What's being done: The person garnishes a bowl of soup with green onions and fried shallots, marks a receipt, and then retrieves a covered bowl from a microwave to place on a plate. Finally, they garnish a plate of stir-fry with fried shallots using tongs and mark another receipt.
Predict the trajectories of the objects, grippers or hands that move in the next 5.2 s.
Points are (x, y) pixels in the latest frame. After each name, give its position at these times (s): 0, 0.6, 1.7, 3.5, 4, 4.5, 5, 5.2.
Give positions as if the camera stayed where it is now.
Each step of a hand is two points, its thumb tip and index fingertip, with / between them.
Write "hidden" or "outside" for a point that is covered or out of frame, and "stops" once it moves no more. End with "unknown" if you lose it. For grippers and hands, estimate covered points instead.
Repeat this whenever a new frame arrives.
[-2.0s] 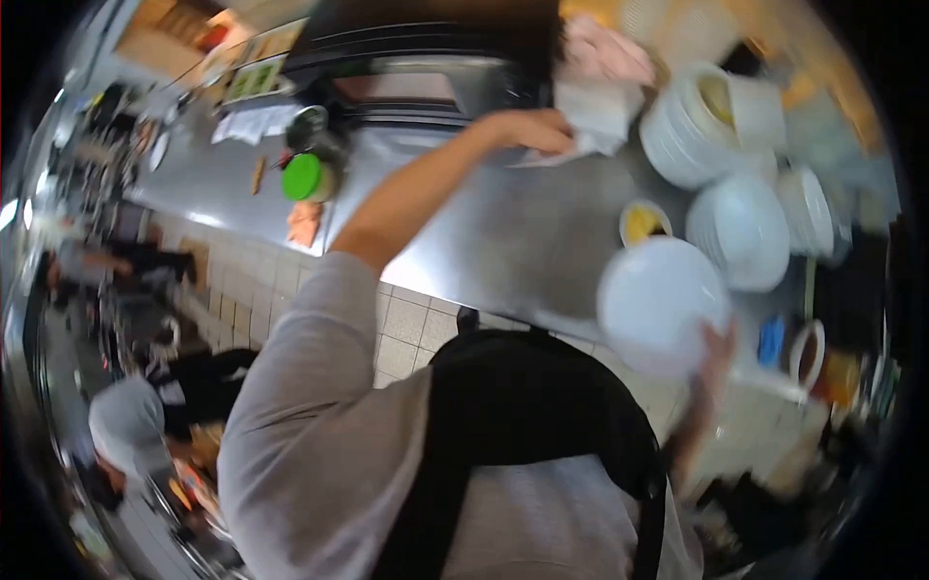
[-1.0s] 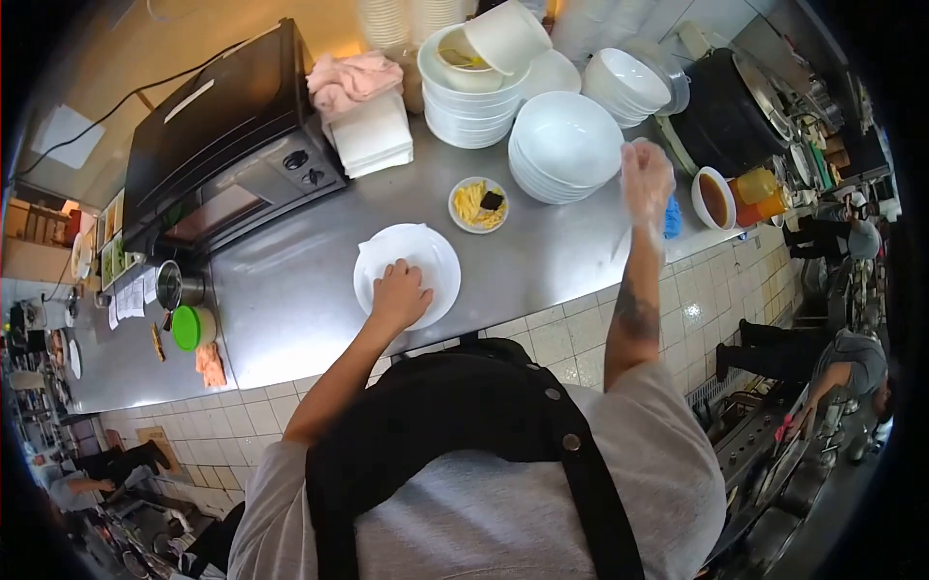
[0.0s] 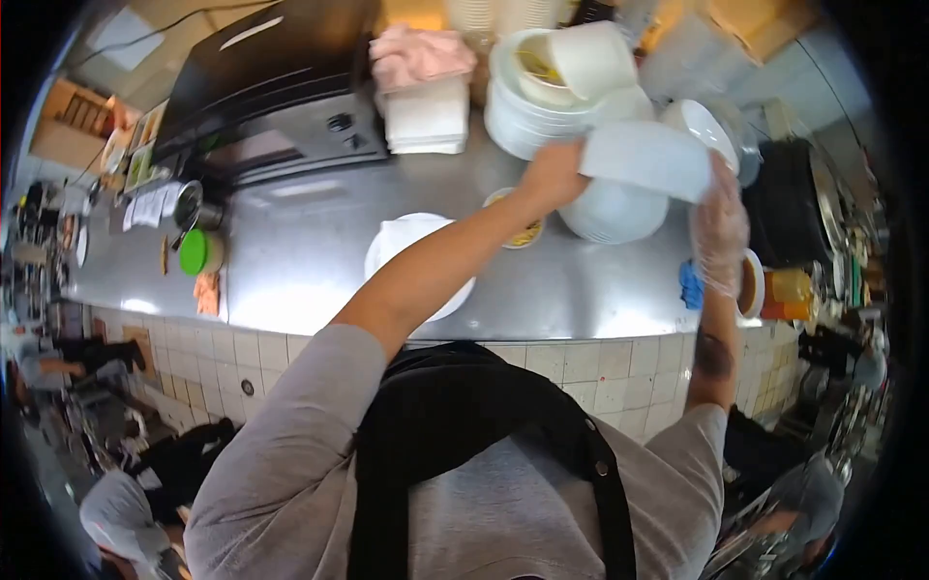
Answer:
large white bowl: (646, 159) (255, 321) (60, 290) (60, 269) stops
left hand: (591, 170)/(584, 158) (213, 340)/(209, 307) (71, 303)/(75, 299) (72, 260)/(78, 257) (59, 389)/(65, 394) (95, 430)/(102, 440) (127, 384)/(137, 389) (186, 257)/(187, 238)
right hand: (705, 187)/(714, 157) (323, 287)/(333, 255) (84, 305)/(89, 303) (94, 299)/(102, 295) (127, 372)/(137, 366) (175, 393)/(186, 385) (285, 240)/(302, 233) (338, 165)/(357, 164)

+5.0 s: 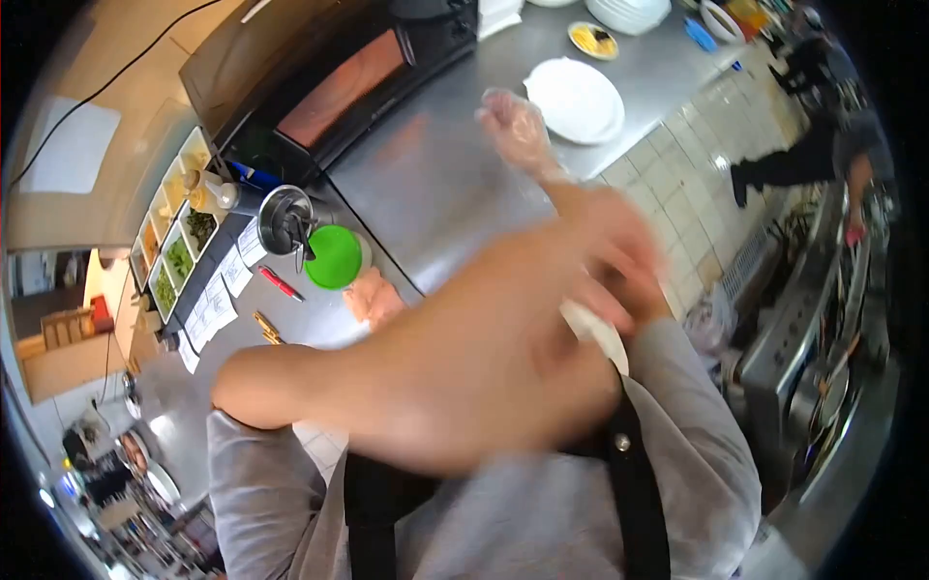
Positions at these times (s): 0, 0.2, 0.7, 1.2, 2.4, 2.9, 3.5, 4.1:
white plate: (576, 101) (576, 101) (576, 101) (576, 101) (576, 101) (433, 155) (425, 141) (425, 141)
white paper napkin: (569, 97) (569, 97) (569, 97) (569, 97) (569, 97) (425, 149) (422, 139) (422, 139)
black microwave door: (337, 93) (337, 93) (337, 93) (354, 110) (333, 236) stops
left hand: (551, 316)/(614, 254) (448, 102)/(451, 65) (415, 31)/outside (479, 40)/(443, 17) (335, 122)/(327, 128) (469, 152)/(452, 148) (319, 89)/(330, 88) (318, 93)/(329, 91)
right hand: (481, 112)/(488, 103) (465, 45)/(476, 42) (462, 51)/(479, 44) (480, 58)/(487, 49) (345, 58)/(347, 53) (349, 47)/(350, 46) (283, 27)/(282, 17) (257, 70)/(256, 61)

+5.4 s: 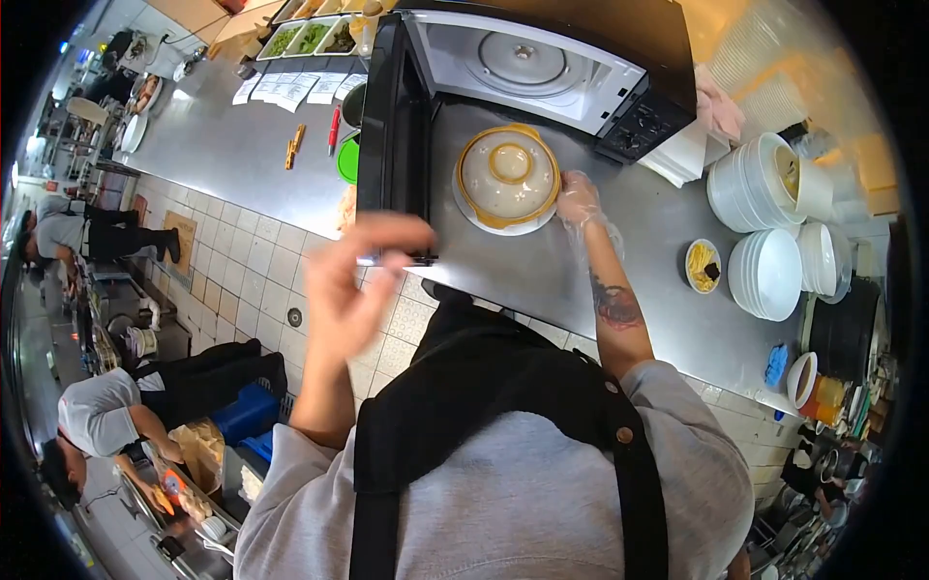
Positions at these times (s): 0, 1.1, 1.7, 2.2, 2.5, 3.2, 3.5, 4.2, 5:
white plate: (505, 186) (635, 282) (512, 276) (225, 251) (201, 196) (197, 130) (192, 113) (235, 35) (240, 19)
black microwave door: (395, 142) (506, 83) (506, 83) (506, 83) (506, 83) (506, 83) hidden hidden hidden
lidded ceramic pot with yellow rim: (508, 174) (688, 293) (411, 278) (133, 268) (153, 197) (172, 121) (170, 105) (226, 27) (238, 13)
left hand: (414, 253)/(430, 231) (594, 201)/(585, 173) (485, 281)/(481, 249) (221, 253)/(228, 231) (189, 199)/(198, 189) (185, 141)/(195, 138) (188, 130)/(195, 125) (218, 46)/(218, 43) (198, 141)/(200, 134)
right hand: (554, 185)/(557, 182) (696, 268)/(683, 255) (589, 264)/(582, 244) (273, 210)/(290, 190) (230, 156)/(238, 148) (220, 123)/(234, 120) (207, 127)/(213, 124) (247, 41)/(252, 42) (248, 120)/(253, 122)

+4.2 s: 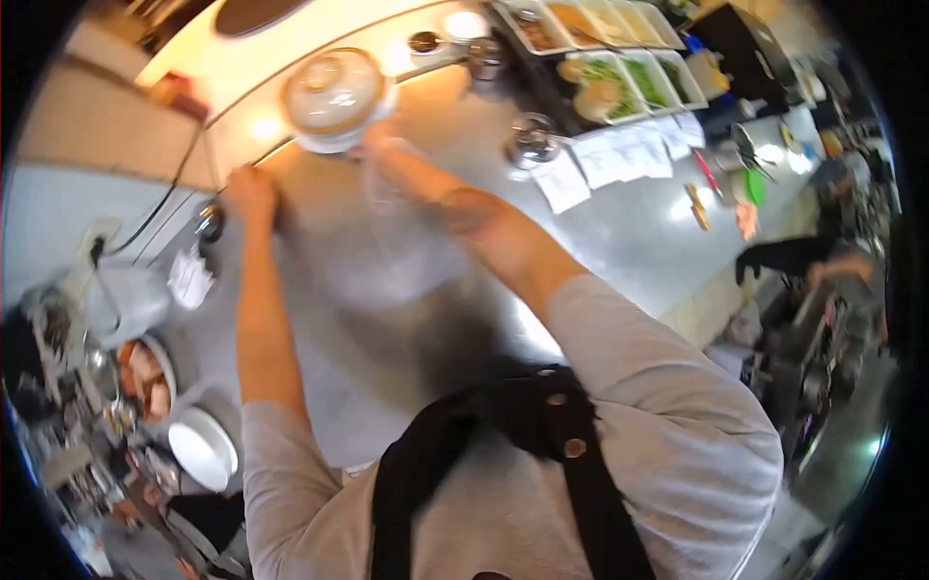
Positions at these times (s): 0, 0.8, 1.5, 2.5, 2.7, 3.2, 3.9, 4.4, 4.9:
white plate: (341, 110) (335, 73) (335, 73) (335, 73) (335, 73) (335, 73) (335, 73) (335, 73) hidden
lidded ceramic pot with yellow rim: (332, 91) (321, 61) (321, 61) (321, 61) (321, 61) (321, 61) (321, 61) (321, 61) hidden
red pen: (707, 174) (707, 174) (704, 171) (703, 145) (732, 168) (654, 234) (591, 234) (591, 234) hidden
printed paper receipt: (672, 139) (672, 139) (672, 139) (680, 145) (709, 165) (614, 238) (488, 274) (489, 274) (413, 302)
left hand: (259, 171)/(249, 169) (590, 300)/(593, 288) (645, 259)/(650, 235) (594, 281)/(597, 261) (618, 280)/(620, 257) (614, 256)/(606, 212) (488, 292)/(494, 275) (487, 291)/(494, 273) (419, 325)/(414, 303)
right hand: (385, 112)/(372, 117) (706, 209)/(704, 209) (713, 183)/(712, 177) (695, 153)/(695, 160) (720, 173)/(720, 176) (638, 251)/(638, 245) (703, 227)/(705, 225) (705, 201)/(706, 197) (521, 160)/(520, 153)

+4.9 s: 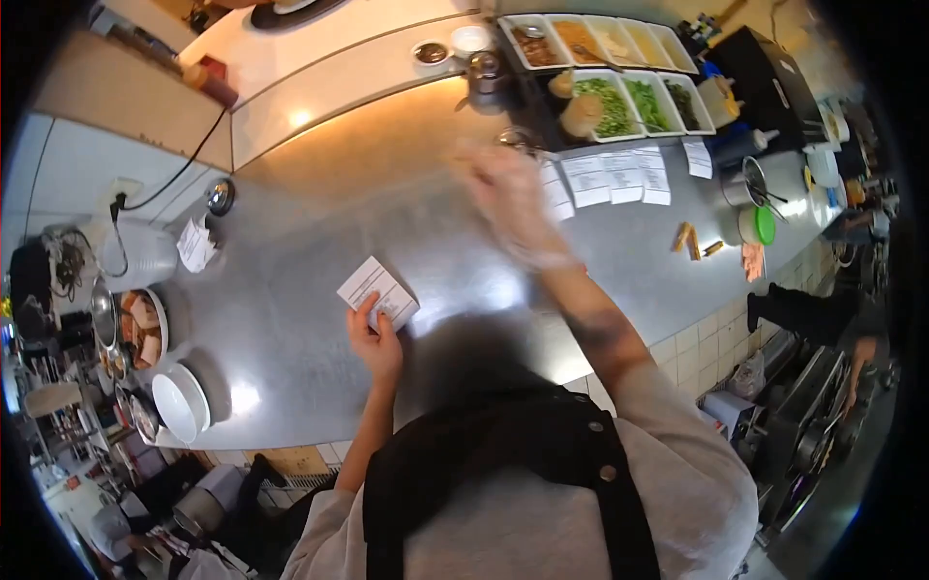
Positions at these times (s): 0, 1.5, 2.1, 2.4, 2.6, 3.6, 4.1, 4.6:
red pen: hidden (572, 255) (658, 261) (643, 256) (643, 252) (655, 248) stops
wooden clothespin: hidden (357, 84) (357, 84) (369, 92) (357, 90) hidden hidden (500, 297)
wooden clothespin: (692, 244) (692, 244) (692, 244) (692, 244) (692, 244) (729, 231) (685, 247) (619, 269)
wooden clothespin: (713, 249) (713, 249) (713, 249) (713, 249) (713, 249) (713, 249) (713, 254) (622, 269)
left hand: (380, 316)/(378, 294) (530, 285)/(514, 249) (428, 164)/(404, 151) (366, 89)/(349, 79) (371, 100)/(364, 101) (699, 241)/(697, 222) (669, 252)/(665, 233) (513, 306)/(495, 289)
right hand: (485, 166)/(483, 159) (590, 279)/(595, 262) (658, 276)/(665, 274) (652, 269)/(660, 258) (655, 264)/(663, 250) (742, 237)/(741, 226) (734, 251)/(734, 242) (644, 285)/(646, 278)

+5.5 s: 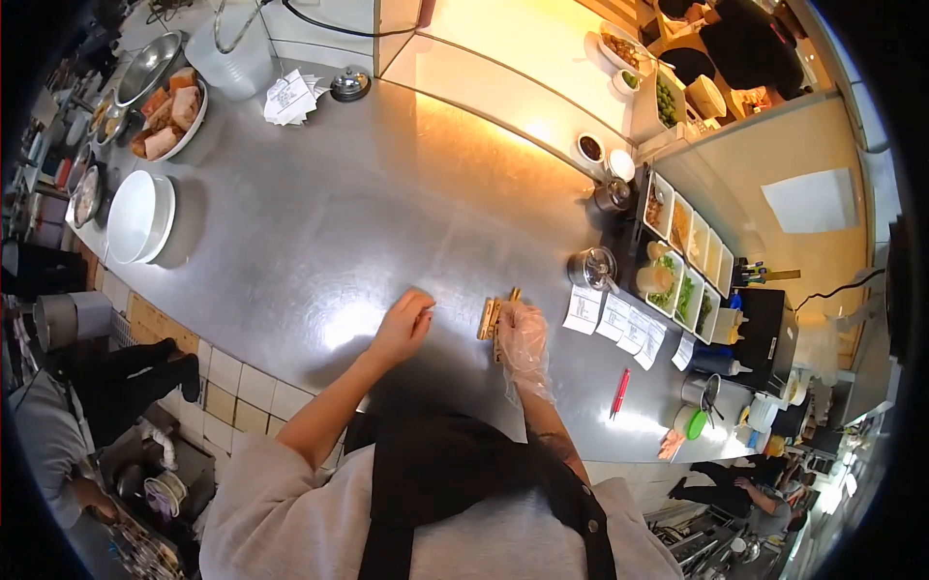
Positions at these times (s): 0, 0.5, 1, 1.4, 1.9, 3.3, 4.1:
wooden clothespin: (512, 300) (507, 303) (550, 382) (576, 441) (579, 480) (528, 523) (572, 449)
bunch of wooden clothespins: hidden hidden hidden hidden (526, 452) (564, 452) (549, 452)
left hand: (435, 316)/(437, 303) (434, 317)/(436, 310) (386, 430)/(388, 429) (476, 428)/(488, 417) (512, 462)/(527, 444) (562, 453)/(573, 437) (545, 457)/(561, 439)
right hand: (506, 313)/(508, 310) (513, 316)/(521, 316) (560, 400)/(563, 398) (581, 463)/(574, 465) (581, 497)/(575, 499) (538, 541)/(531, 541) (580, 463)/(576, 458)

